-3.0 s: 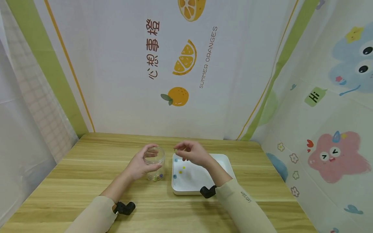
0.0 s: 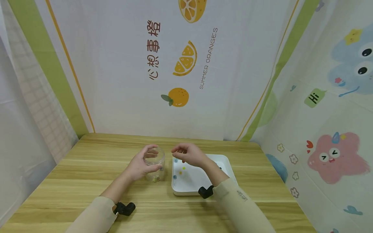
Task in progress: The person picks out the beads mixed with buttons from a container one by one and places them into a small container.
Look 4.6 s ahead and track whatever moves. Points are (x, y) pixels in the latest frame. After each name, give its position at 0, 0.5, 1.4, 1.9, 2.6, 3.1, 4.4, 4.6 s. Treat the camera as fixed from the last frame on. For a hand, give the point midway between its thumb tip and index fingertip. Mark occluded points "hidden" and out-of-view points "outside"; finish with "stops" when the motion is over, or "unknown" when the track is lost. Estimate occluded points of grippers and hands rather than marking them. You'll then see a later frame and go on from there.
small light blue bead: (176, 161) (176, 161) (176, 161) (176, 161) (176, 161) (177, 162) (187, 159) (187, 159)
right hand: (169, 155) (176, 156) (174, 161) (173, 163) (173, 163) (175, 166) (184, 162) (184, 161)

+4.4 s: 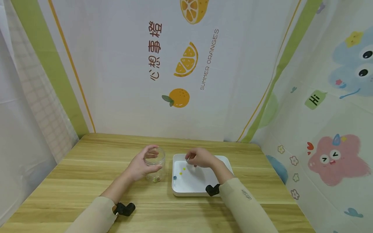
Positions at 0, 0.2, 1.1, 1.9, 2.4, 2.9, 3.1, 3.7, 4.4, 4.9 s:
small light blue bead: (187, 160) (187, 160) (188, 154) (181, 152) (176, 150) (169, 150) (165, 151) (161, 155) hidden hidden
right hand: (184, 162) (185, 161) (185, 155) (177, 154) (173, 152) (166, 152) (162, 153) (158, 157) (166, 155) (174, 154)

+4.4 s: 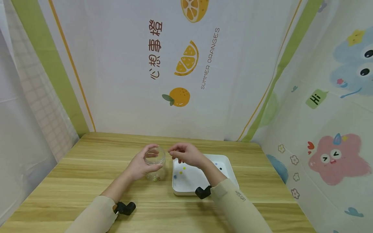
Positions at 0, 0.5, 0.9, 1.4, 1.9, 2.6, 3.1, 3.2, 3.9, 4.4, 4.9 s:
small blue bead: (175, 177) (175, 177) (175, 177) (175, 177) (175, 177) (175, 177) (174, 177) (174, 176) (179, 173) (185, 161) (187, 155)
right hand: (166, 154) (175, 154) (180, 155) (182, 161) (176, 170) (173, 176) (173, 178) (174, 178) (176, 173) (183, 163) (183, 157)

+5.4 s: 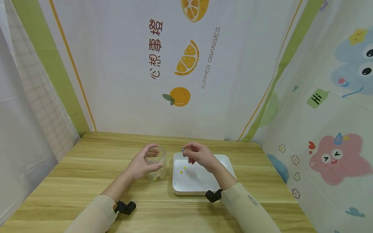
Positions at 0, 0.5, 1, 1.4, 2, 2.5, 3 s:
small blue bead: (182, 150) (175, 147) (169, 147) (164, 149) hidden hidden hidden
right hand: (180, 152) (173, 149) (165, 149) (161, 152) (159, 156) (166, 155) (178, 155)

